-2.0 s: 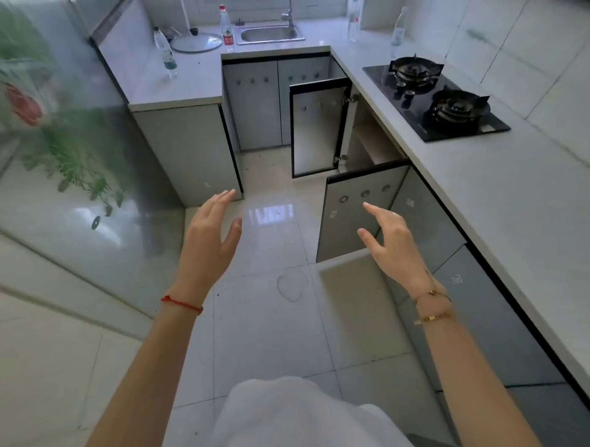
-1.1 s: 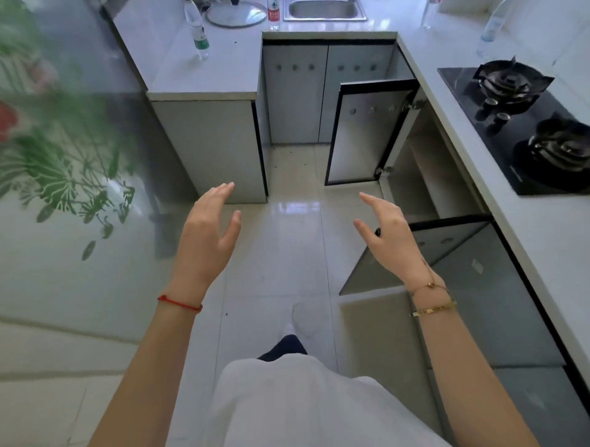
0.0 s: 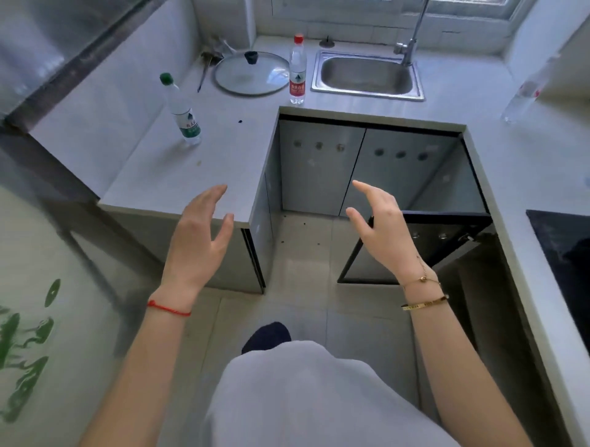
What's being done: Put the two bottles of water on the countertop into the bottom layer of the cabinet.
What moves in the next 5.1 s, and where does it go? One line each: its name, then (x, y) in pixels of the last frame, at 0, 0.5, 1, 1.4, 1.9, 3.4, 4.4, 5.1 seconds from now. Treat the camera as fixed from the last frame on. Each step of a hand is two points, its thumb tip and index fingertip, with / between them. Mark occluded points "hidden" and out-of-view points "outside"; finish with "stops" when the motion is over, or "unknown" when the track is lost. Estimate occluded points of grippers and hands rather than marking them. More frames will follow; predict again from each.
green-capped water bottle: (183, 112) (183, 112) (183, 112) (183, 112) (186, 113) (258, 83) (356, 174) (438, 263)
red-capped water bottle: (297, 72) (297, 72) (297, 72) (297, 72) (297, 72) (307, 85) (393, 207) (458, 298)
left hand: (230, 213)/(224, 185) (229, 121)/(221, 104) (214, 90)/(204, 75) (182, 70)/(167, 54) (179, 79)/(171, 71) (259, 53)/(256, 42) (361, 153)/(370, 141) (444, 253)/(455, 249)
right hand: (350, 210)/(356, 182) (311, 115)/(312, 98) (283, 74)/(281, 60) (266, 59)/(262, 46) (262, 55)/(258, 43) (310, 45)/(310, 34) (405, 180)/(416, 169) (472, 296)/(481, 289)

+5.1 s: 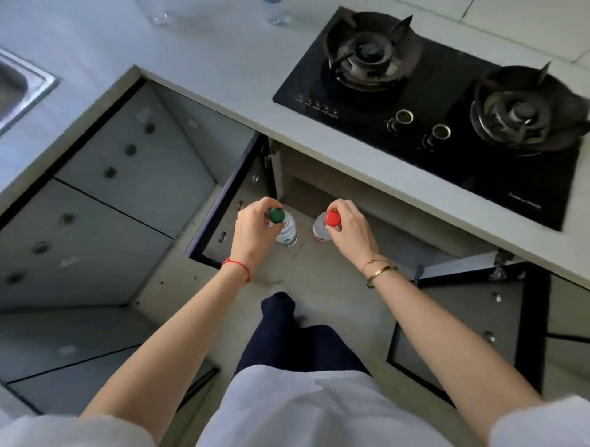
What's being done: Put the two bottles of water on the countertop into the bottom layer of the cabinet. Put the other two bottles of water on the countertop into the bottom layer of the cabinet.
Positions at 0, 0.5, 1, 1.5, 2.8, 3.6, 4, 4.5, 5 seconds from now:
green-capped water bottle: (284, 228) (295, 206) (296, 200) (303, 196) (295, 198) (295, 198) hidden hidden hidden
red-capped water bottle: (324, 227) (318, 212) (310, 205) (312, 202) (310, 203) hidden hidden hidden hidden
left hand: (278, 225)/(280, 211) (294, 205)/(295, 197) (295, 200)/(297, 193) (300, 194)/(305, 187) (251, 223)/(257, 195) (96, 232)/(79, 186) (29, 175)/(0, 128) outside outside
right hand: (332, 226)/(331, 214) (322, 211)/(322, 202) (313, 202)/(315, 198) (312, 199)/(315, 192) (331, 210)/(339, 186) (219, 208)/(227, 163) (166, 155)/(171, 109) (96, 70)/(104, 30) (50, 40)/(68, 10)

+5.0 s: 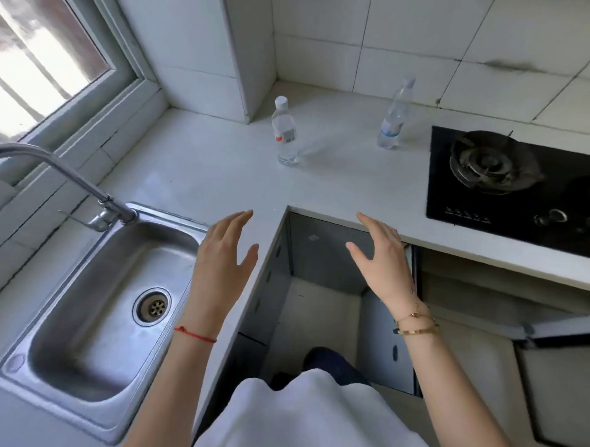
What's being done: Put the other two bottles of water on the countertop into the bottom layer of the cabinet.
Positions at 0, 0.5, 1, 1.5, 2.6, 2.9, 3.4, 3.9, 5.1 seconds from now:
white-capped water bottle: (286, 133) (286, 133) (286, 133) (291, 133) (348, 241) (406, 309) (550, 405) (567, 358) (436, 296)
blue-labeled water bottle: (395, 115) (395, 115) (395, 115) (394, 120) (408, 268) (468, 352) outside outside (446, 301)
left hand: (253, 245)/(248, 212) (280, 153)/(273, 126) (300, 107)/(292, 83) (280, 112)/(290, 105) (350, 228)/(365, 211) (413, 301)/(437, 291) (577, 408)/outside (589, 360)/outside (439, 298)/(440, 292)
right hand: (351, 242)/(359, 214) (365, 163)/(376, 140) (402, 83)/(410, 67) (405, 92)/(403, 83) (426, 254)/(443, 239) (497, 347)/(522, 337) outside outside (454, 299)/(455, 293)

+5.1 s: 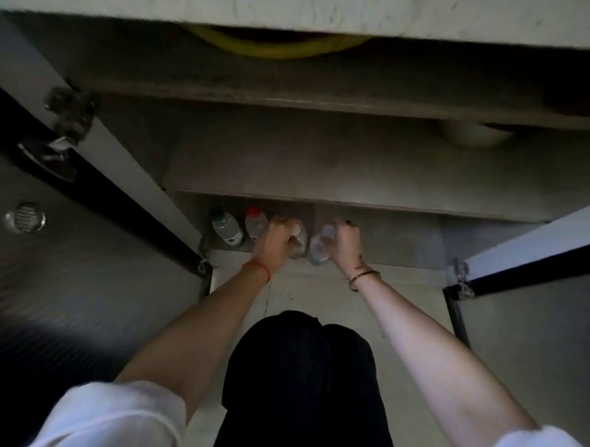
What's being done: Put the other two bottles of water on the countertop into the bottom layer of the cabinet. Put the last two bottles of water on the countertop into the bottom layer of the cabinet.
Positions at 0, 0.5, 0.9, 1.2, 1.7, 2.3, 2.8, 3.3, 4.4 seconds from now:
left hand: (293, 241)/(296, 231) (295, 225)/(301, 214) (297, 242)/(301, 219) (296, 256)/(298, 214) unknown
right hand: (323, 238)/(327, 227) (319, 229)/(321, 220) (326, 241)/(333, 220) (368, 248)/(379, 214) unknown

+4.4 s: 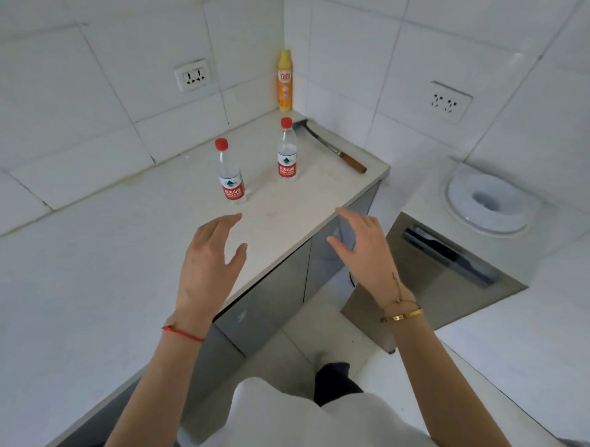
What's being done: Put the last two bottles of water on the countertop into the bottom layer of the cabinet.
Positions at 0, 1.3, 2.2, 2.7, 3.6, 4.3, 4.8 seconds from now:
red-capped water bottle: (230, 173) (233, 175) (224, 370) outside hidden hidden outside
red-capped water bottle: (287, 150) (286, 152) (230, 284) outside hidden outside outside
left hand: (241, 246)/(237, 217) (225, 157)/(227, 146) (217, 380)/(197, 361) outside unknown
right hand: (329, 237)/(338, 210) (287, 127)/(281, 117) (222, 268)/(199, 265) outside unknown

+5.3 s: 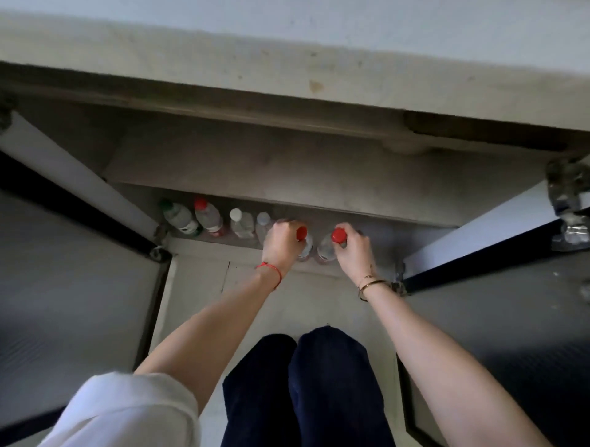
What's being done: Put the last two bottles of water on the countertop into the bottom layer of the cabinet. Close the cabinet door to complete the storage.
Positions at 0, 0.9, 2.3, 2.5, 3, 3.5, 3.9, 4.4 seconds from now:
red-capped water bottle: (303, 244) (311, 230) stops
gray black-framed cabinet door: (69, 295) (69, 295) (69, 295) (69, 295) (69, 295) (69, 295) (69, 295) (94, 266)
left hand: (296, 243)/(304, 238) (305, 237)/(311, 212) unknown
right hand: (336, 245)/(335, 232) (333, 239)/(344, 220) unknown

